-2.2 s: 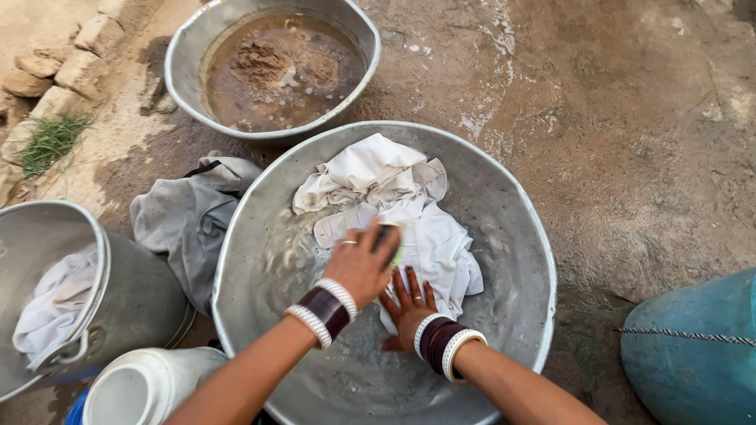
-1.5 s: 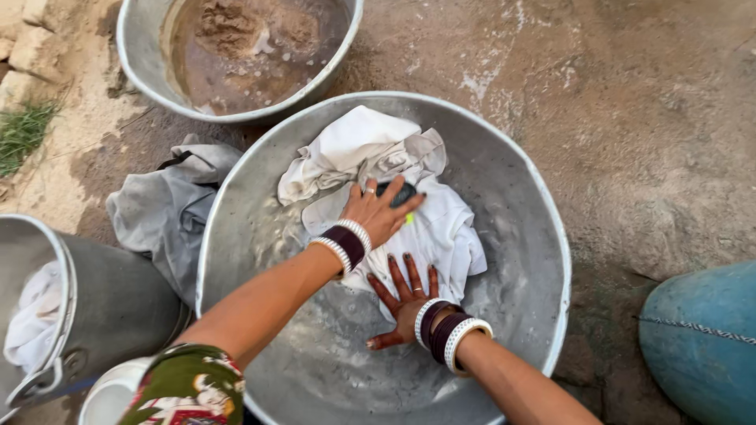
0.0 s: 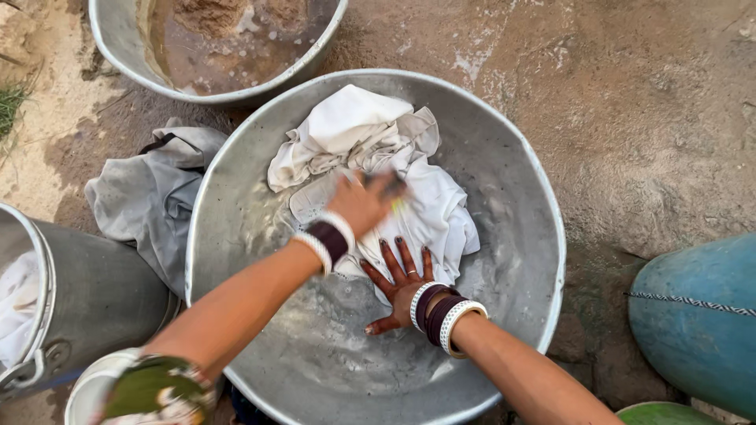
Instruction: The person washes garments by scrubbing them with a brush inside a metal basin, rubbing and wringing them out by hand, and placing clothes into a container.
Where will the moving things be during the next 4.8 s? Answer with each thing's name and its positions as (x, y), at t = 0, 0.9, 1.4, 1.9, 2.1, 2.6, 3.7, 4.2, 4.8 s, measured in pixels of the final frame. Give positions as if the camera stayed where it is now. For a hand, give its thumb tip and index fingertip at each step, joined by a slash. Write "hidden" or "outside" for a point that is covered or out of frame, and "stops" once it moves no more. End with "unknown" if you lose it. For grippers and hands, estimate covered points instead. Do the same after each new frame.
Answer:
white shirt: (384, 183) (384, 179) (385, 172) (385, 175) (390, 177) (385, 181) (368, 235) (364, 228) (377, 210)
black scrub brush with neon green bristles: (387, 189) (362, 150) (381, 182) (398, 233) (364, 151) (326, 177) hidden (264, 365) (264, 365)
left hand: (384, 211)/(408, 188) (375, 175)/(391, 149) (388, 203)/(406, 185) (393, 237)/(420, 218) (376, 175)/(392, 151) (347, 196)/(355, 165) (350, 283)/(341, 246) (232, 175)/(242, 168) (376, 271)/(368, 202)
right hand: (368, 331)/(366, 258) (369, 332)/(364, 259) (366, 327)/(362, 255) (369, 333)/(373, 268) (371, 334)/(365, 262) (382, 302)/(375, 266) (402, 195)/(386, 187) (443, 180)/(449, 177) (408, 208)/(406, 205)

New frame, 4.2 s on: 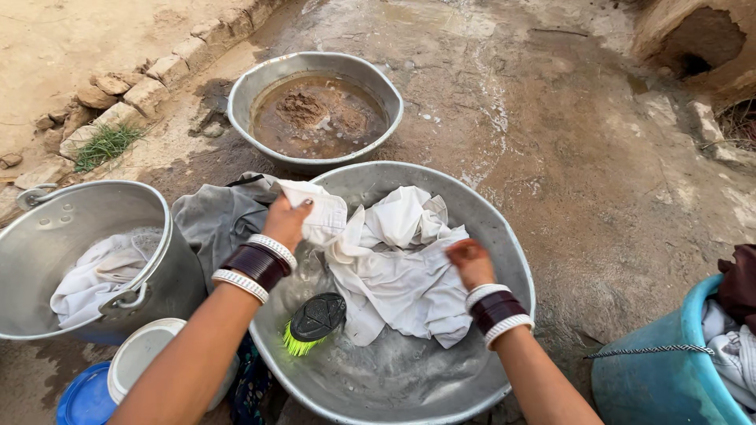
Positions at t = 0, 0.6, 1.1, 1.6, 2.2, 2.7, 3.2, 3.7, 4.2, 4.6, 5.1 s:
white shirt: (390, 260) (400, 251) (410, 228) (400, 198) (426, 162) (492, 194) (431, 206) (366, 218) (409, 202) (434, 139) (406, 263)
left hand: (310, 199)/(315, 198) (393, 297)/(395, 243) (399, 143)/(415, 135) (350, 90)/(372, 85) (244, 92)/(261, 83) (413, 301)/(414, 213) (348, 135)/(366, 145) (317, 76)/(338, 81) (314, 166)/(301, 154) (325, 61)/(321, 65) (356, 363)/(364, 346)
right hand: (448, 244)/(451, 244) (422, 256)/(420, 254) (460, 222)/(478, 179) (439, 243)/(449, 229) (635, 85)/(609, 70) (622, 23)/(596, 6) (582, 132)/(591, 126) (419, 268)/(412, 254) (544, 175)/(545, 156) (590, 42)/(610, 18) (464, 325)/(446, 317)

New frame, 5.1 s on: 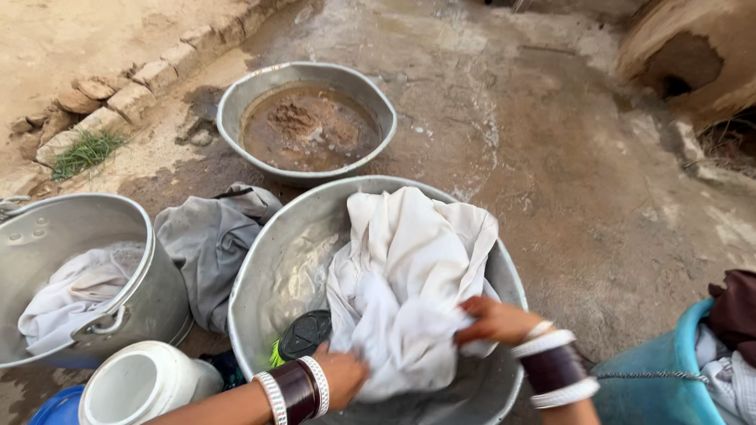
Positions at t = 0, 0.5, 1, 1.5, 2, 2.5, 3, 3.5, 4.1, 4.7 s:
white shirt: (408, 289) (414, 289) (414, 287) (403, 300) (401, 293) (400, 289) (399, 304) (390, 319) (399, 301) (401, 304)
black scrub brush with neon green bristles: (301, 338) (329, 332) (341, 270) (430, 267) (423, 247) (377, 305) (378, 267) (304, 281) (316, 256) (370, 312)
left hand: (353, 388)/(361, 369) (337, 361)/(328, 311) (351, 285)/(344, 240) (425, 284)/(448, 267) (420, 266)/(436, 249) (389, 325)/(382, 285) (385, 251)/(384, 259) (315, 261)/(316, 269) (314, 240)/(328, 240) (385, 307)/(369, 299)
right hand: (463, 349)/(445, 340) (365, 338)/(387, 294) (362, 371)/(380, 323) outside outside (420, 358)/(399, 344) (451, 273)/(459, 252) (450, 317)/(460, 308) (472, 224)/(472, 212) (395, 316)/(403, 270)

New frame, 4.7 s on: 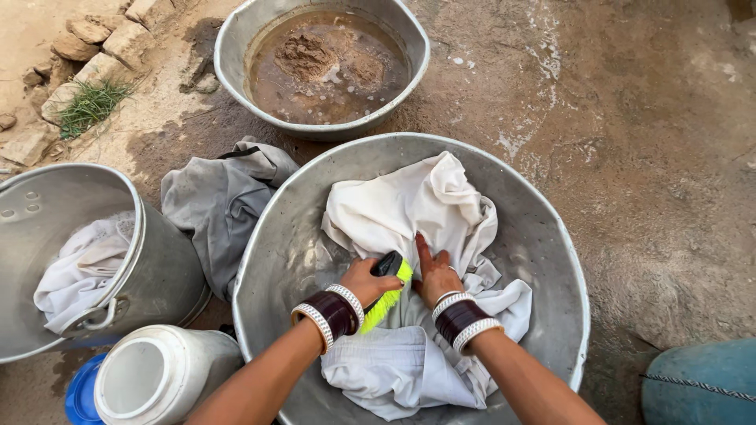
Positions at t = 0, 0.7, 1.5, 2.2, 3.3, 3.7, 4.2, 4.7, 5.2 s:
white shirt: (419, 277) (428, 298) (409, 290) (400, 305) (421, 322) (425, 300) (397, 302) (410, 278) (405, 279)
black scrub brush with neon green bristles: (384, 287) (392, 251) (381, 200) (362, 319) (349, 293) (337, 285) (302, 322) (397, 303) (390, 303)
left hand: (400, 282)/(384, 270) (399, 272)/(377, 220) (393, 220)/(397, 184) (358, 346)/(363, 288) (357, 310)/(366, 273) (350, 298)/(360, 256) (315, 334)/(319, 287) (394, 331)/(421, 305) (383, 301)/(412, 287)
right hand: (415, 286)/(424, 237) (367, 346)/(384, 295) (367, 362)/(376, 320) (461, 218)/(452, 219) (527, 168)/(518, 175) (583, 118)/(566, 122) (426, 291)/(426, 280) (379, 362)/(384, 356) (379, 367)/(394, 362)

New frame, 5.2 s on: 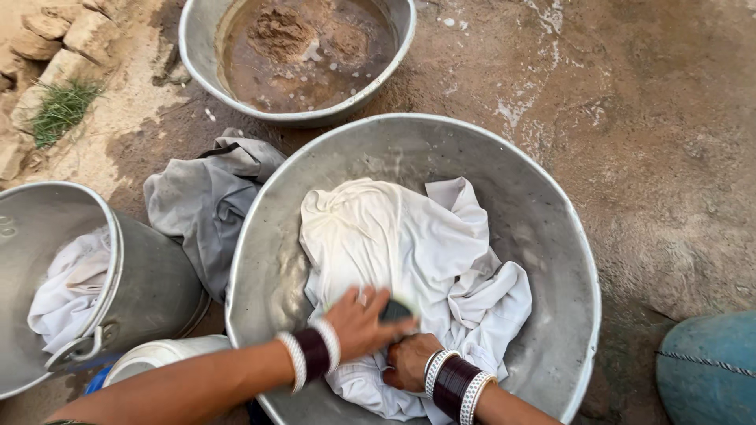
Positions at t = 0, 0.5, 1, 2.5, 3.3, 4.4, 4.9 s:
white shirt: (408, 283) (409, 286) (409, 304) (411, 293) (402, 275) (379, 291) (405, 265)
black scrub brush with neon green bristles: (392, 313) (370, 283) (352, 314) (370, 215) (498, 261) (439, 339) (439, 339)
left hand: (386, 311)/(415, 294) (379, 305)/(390, 271) (365, 337)/(377, 293) (362, 226)/(395, 214) (493, 256)/(502, 221) (295, 141)/(311, 116) (314, 132)/(346, 138)
right hand: (386, 378)/(403, 369) (395, 363)/(405, 346) (453, 332)/(451, 319) (368, 401)/(371, 330) (372, 400)/(374, 334) (440, 259)/(455, 220) (498, 133)/(475, 113)

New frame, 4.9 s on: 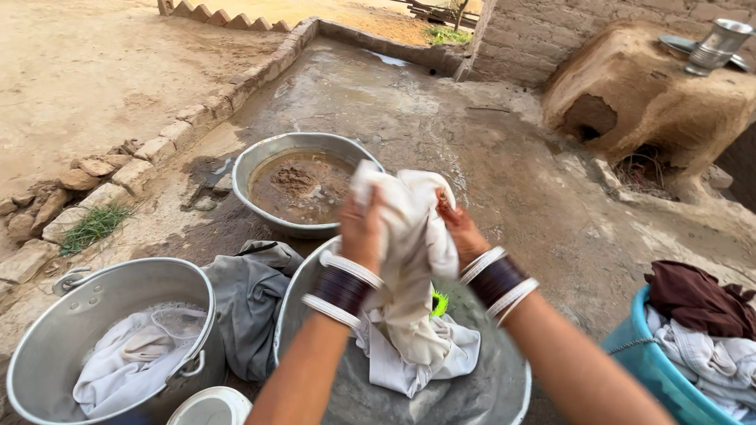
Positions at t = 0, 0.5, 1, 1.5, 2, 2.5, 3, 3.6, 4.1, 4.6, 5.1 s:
white shirt: (408, 272) (408, 296) (421, 269) (409, 286) (421, 267) (429, 282) (410, 279) (425, 256) (409, 278) (409, 271) (378, 262)
left hand: (381, 183)/(388, 190) (420, 236)/(427, 243) (443, 235)/(438, 210) (426, 263)/(414, 235) (406, 205)/(410, 216) (417, 316)/(416, 295) (422, 277)/(421, 272) (428, 280)/(401, 207) (359, 265)/(376, 250) (407, 270)/(395, 261) (386, 242)/(368, 218)
right hand: (447, 202)/(433, 196) (442, 229)/(422, 222) (458, 205)/(447, 186) (472, 238)/(437, 230) (410, 268)/(382, 266) (483, 216)/(448, 204) (449, 254)/(416, 248) (442, 227)/(411, 226) (446, 236)/(411, 233) (402, 252)/(379, 262) (395, 275)/(386, 237)

